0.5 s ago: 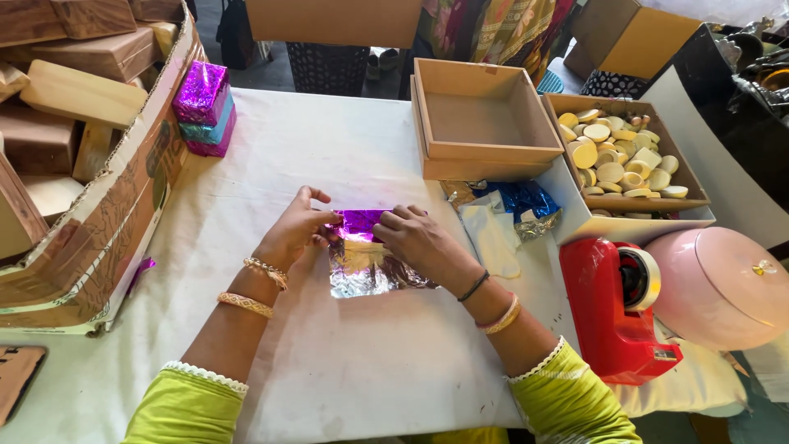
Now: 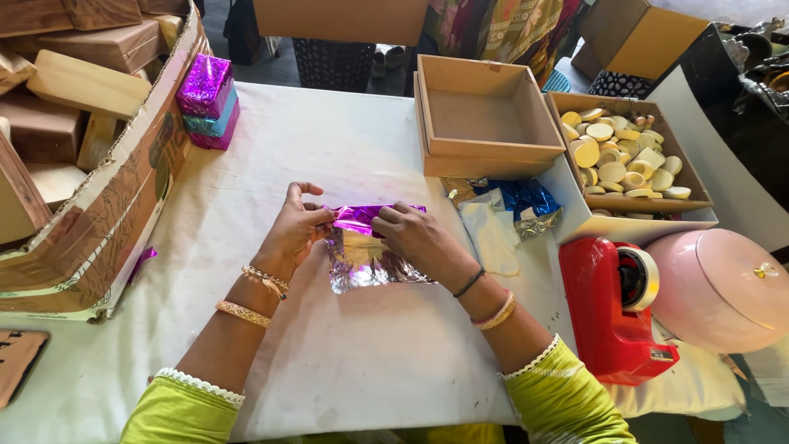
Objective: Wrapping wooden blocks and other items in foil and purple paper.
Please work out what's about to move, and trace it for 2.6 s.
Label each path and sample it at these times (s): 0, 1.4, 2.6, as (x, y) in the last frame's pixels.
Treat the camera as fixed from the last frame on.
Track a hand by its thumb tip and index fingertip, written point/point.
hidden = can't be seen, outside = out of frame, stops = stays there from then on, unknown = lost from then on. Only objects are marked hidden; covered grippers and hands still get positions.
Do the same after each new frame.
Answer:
left hand: (334, 211)/(317, 192) (345, 204)/(344, 197) (347, 208)/(342, 195)
right hand: (383, 241)/(375, 228) (375, 221)/(378, 212) (375, 221)/(377, 213)

